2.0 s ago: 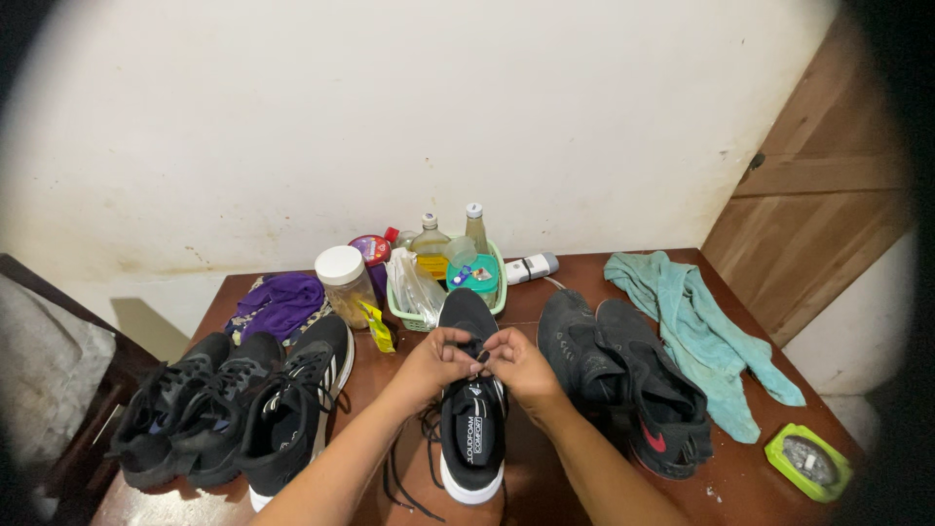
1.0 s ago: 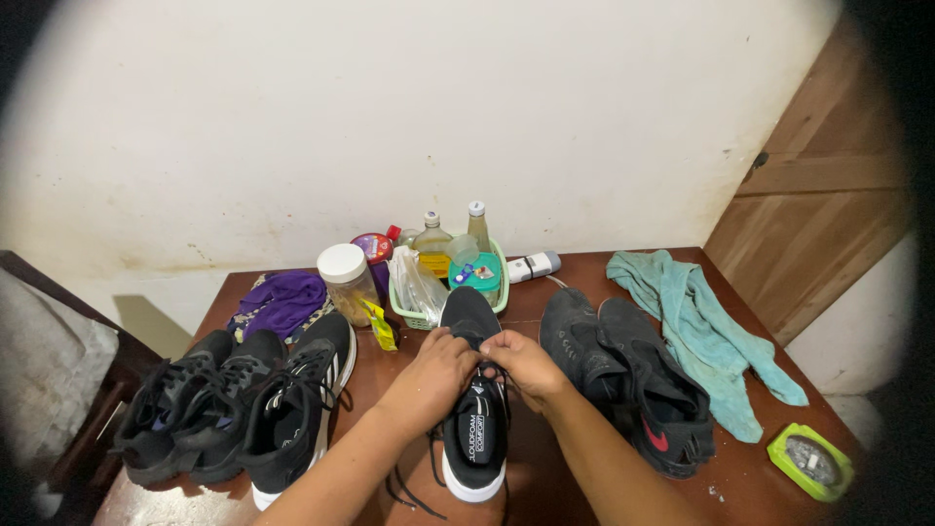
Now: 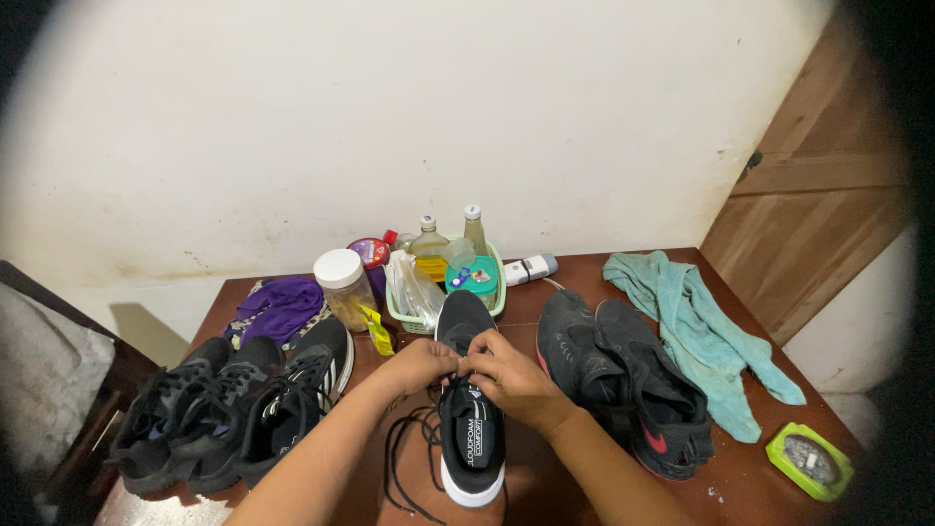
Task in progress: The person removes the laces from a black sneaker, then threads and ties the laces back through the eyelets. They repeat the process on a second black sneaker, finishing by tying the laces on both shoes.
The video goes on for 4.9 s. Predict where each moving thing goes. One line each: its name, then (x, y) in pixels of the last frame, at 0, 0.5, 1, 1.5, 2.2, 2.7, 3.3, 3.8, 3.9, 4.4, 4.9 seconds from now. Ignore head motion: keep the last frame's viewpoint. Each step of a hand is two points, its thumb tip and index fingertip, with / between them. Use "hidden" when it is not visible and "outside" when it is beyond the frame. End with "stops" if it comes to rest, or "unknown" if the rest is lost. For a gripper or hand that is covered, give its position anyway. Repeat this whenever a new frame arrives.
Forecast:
left hand: (460, 365)/(459, 375) (458, 363)/(470, 363) (431, 352)/(440, 345) (426, 368)/(432, 362) (423, 364)/(418, 371) (411, 356)/(420, 357) (434, 360)/(439, 368) (416, 352)/(422, 358) (416, 351)/(422, 357) (417, 345)/(422, 355) (472, 397)/(476, 398)
right hand: (473, 382)/(467, 372) (478, 378)/(479, 371) (500, 381)/(500, 374) (514, 368)/(511, 361) (515, 352)/(512, 352) (512, 352)/(507, 353) (513, 350)/(508, 351) (509, 346)/(504, 349) (507, 345)/(504, 348) (509, 350)/(506, 350) (498, 398)/(491, 352)

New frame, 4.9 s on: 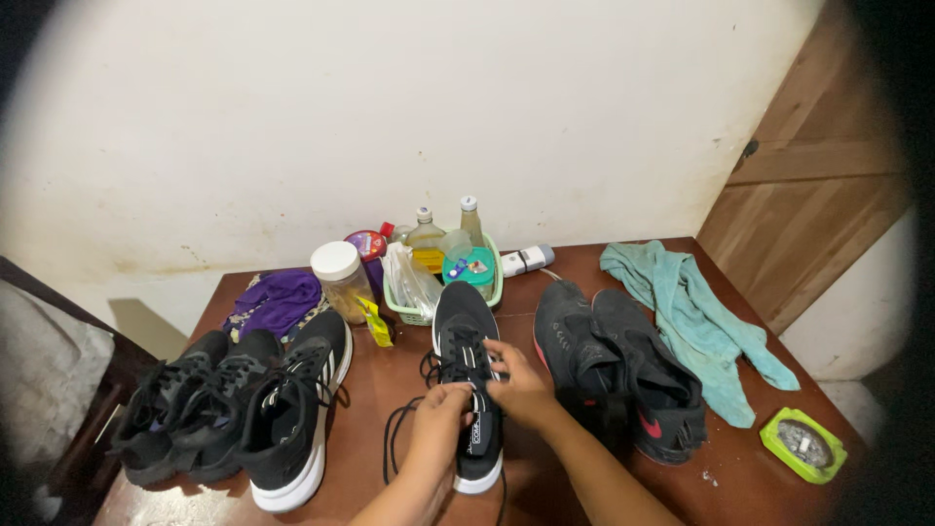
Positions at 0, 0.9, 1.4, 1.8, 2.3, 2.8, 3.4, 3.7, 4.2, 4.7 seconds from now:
black sneaker with white stripes and sole: (469, 387) (465, 382) (454, 377) (459, 377) (467, 381) (466, 375) (457, 375) (454, 374) (455, 371) (448, 375)
black sneaker with white stripes and sole: (295, 408) (295, 408) (295, 408) (295, 408) (295, 408) (295, 408) (299, 403) (302, 398) (309, 388) (321, 399)
left hand: (465, 386)/(470, 387) (450, 388)/(435, 335) (457, 418)/(432, 364) (452, 429)/(413, 377) (460, 432)/(427, 380) (465, 430)/(431, 374) (299, 395)/(276, 412) (259, 384)/(270, 382) (289, 391)/(296, 389) (301, 447)/(305, 436)
right hand: (492, 387)/(485, 341) (469, 400)/(483, 349) (471, 401)/(476, 364) (479, 416)/(484, 377) (489, 436)/(493, 383) (490, 421)/(493, 363) (493, 412)/(481, 359) (490, 408)/(480, 357) (489, 408)/(483, 356) (485, 410)/(475, 360)

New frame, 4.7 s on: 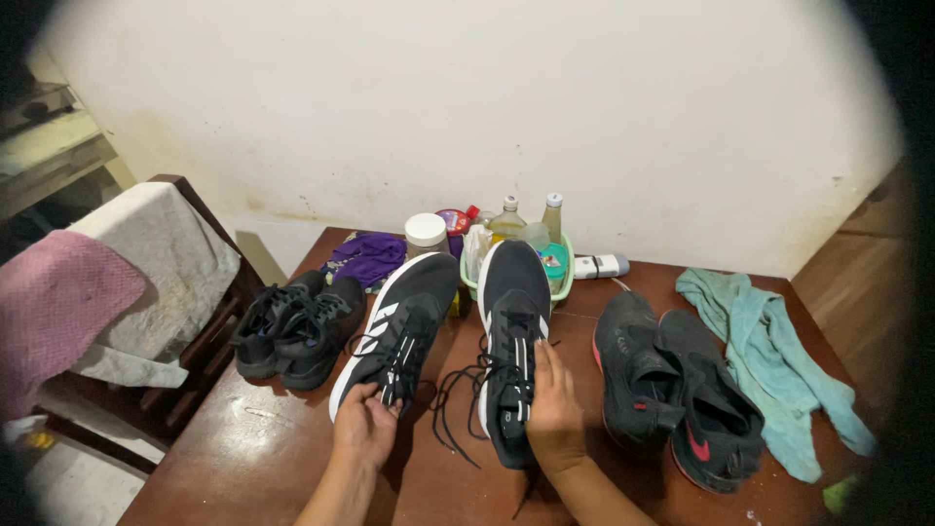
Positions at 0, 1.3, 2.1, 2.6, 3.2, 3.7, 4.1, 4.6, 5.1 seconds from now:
black sneaker with white stripes and sole: (514, 351) (407, 363) (413, 376) (410, 376) (411, 366) (410, 369) (407, 365) (411, 370) (417, 369)
black sneaker with white stripes and sole: (396, 348) (343, 366) (350, 375) stops
loose black shoelaces: (460, 400) (460, 400) (460, 400) (460, 400) (460, 400) (490, 355) (501, 364) (542, 352) (548, 389)
left hand: (373, 382)/(378, 374) (337, 379)/(345, 371) (354, 366)/(360, 365) (358, 363)/(365, 359) (423, 429)/(423, 383) (415, 431)/(420, 391) (421, 429)/(418, 390) (408, 427)/(415, 386) (438, 422)/(434, 385)
right hand: (542, 391)/(542, 344) (424, 378)/(424, 332) (419, 367)/(424, 331) (410, 363)/(421, 329) (444, 394)/(451, 355) (477, 409)/(473, 359) (509, 368)/(503, 362) (563, 336)/(567, 330) (549, 418)/(554, 393)

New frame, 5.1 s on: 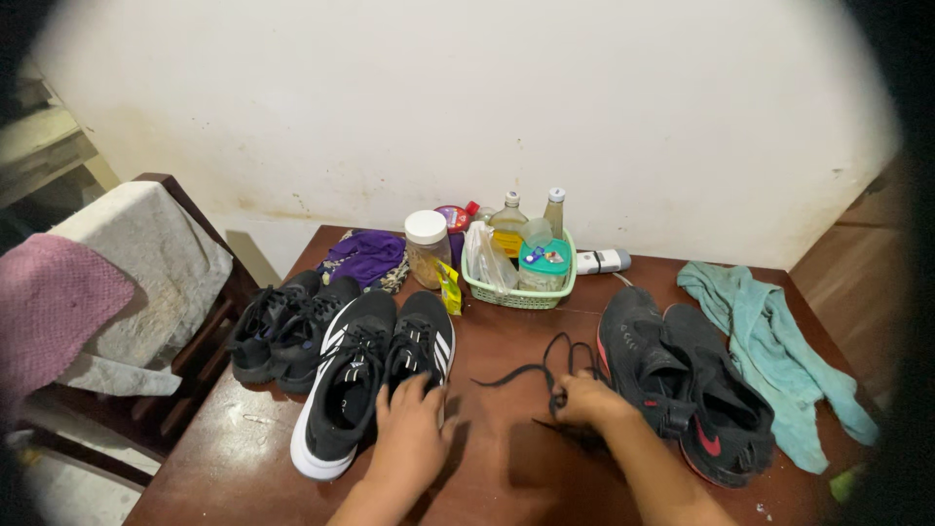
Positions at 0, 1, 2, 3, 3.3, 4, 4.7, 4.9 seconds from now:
dark gray sneaker with red trim: (643, 365) (643, 365) (662, 364) (537, 345) (521, 343) (535, 358) (534, 362) (542, 366)
loose black shoelaces: (565, 384) (589, 398) (631, 433) (631, 433) (631, 433) (633, 454) (635, 425) (641, 419)
left hand: (454, 420)/(447, 382) outside/(699, 401) (487, 382)/(470, 323) (503, 346)/(485, 324) (528, 386)/(504, 332) (503, 385)/(527, 348) (513, 391)/(528, 347) (546, 400)/(537, 341)
right hand: (559, 412)/(563, 386) (556, 449)/(576, 415) (644, 422)/(661, 409) (516, 419)/(519, 414) (503, 424)/(503, 420) (579, 439)/(582, 425) (625, 386)/(632, 376) (625, 366)/(623, 355)

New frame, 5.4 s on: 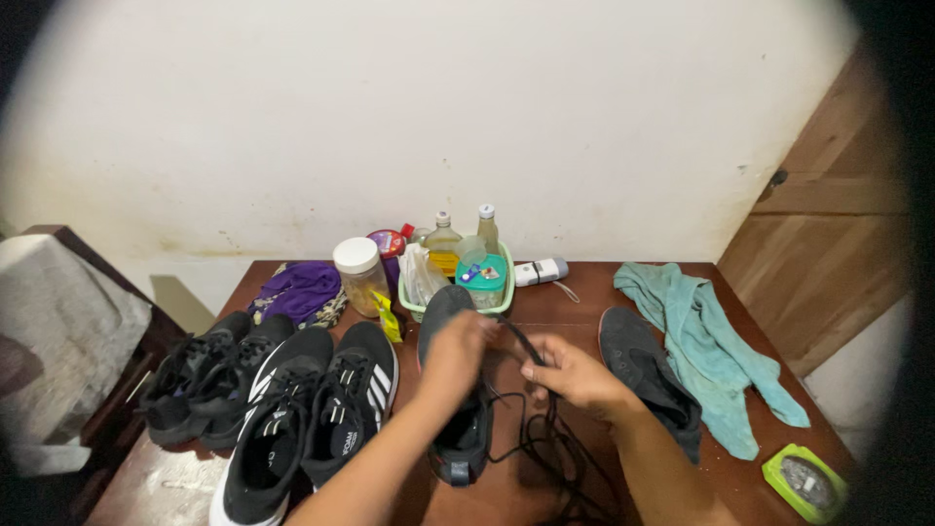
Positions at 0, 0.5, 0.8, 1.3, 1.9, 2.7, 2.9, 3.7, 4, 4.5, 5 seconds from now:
loose black shoelaces: (549, 416) (543, 298) (554, 325) (553, 353) (530, 375) (531, 400) (528, 401) (540, 383) stops
left hand: (482, 324)/(489, 327) (432, 305)/(439, 303) (468, 320)/(466, 311) (464, 343)/(469, 333) (470, 353)/(477, 345) (450, 375)/(447, 352) (452, 364)/(456, 349) (462, 364)/(458, 351) (461, 356)/(460, 346) stops
right hand: (529, 369)/(521, 352) (607, 312)/(598, 303) (619, 299)/(622, 298) (679, 312)/(682, 307) (519, 341)/(515, 335) (504, 353)/(504, 351) (496, 350)/(498, 346) (488, 342)/(490, 339) (484, 338)/(487, 336) (478, 341)/(478, 336) (476, 339)/(478, 338)

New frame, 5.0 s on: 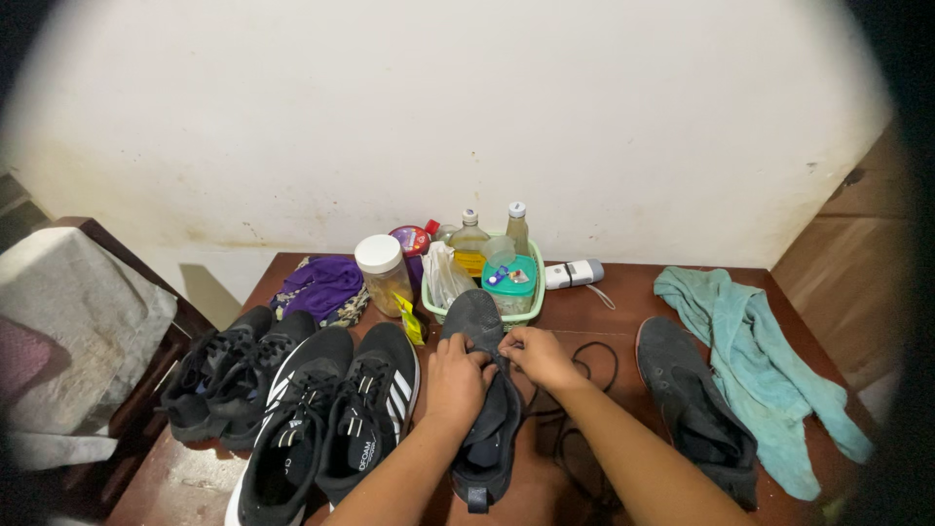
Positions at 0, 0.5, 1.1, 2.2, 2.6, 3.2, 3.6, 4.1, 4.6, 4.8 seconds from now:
loose black shoelaces: (570, 405) (575, 401) (586, 394) (582, 402) stops
left hand: (493, 373)/(488, 363) (490, 371)/(486, 358) (485, 362)/(479, 357) (471, 388)/(459, 375) (481, 395)/(480, 367) (466, 383)/(463, 376) (477, 390)/(473, 381) (474, 389)/(468, 375) (474, 393)/(468, 380) (473, 394)/(465, 383)
right hand: (504, 353)/(505, 352) (493, 377)/(505, 356) (501, 381)/(503, 344) (486, 371)/(484, 361) (487, 387)/(481, 374) (487, 414)/(481, 356) (486, 404)/(486, 366) (488, 404)/(488, 370) (486, 406)/(486, 372) (478, 405)/(480, 387)

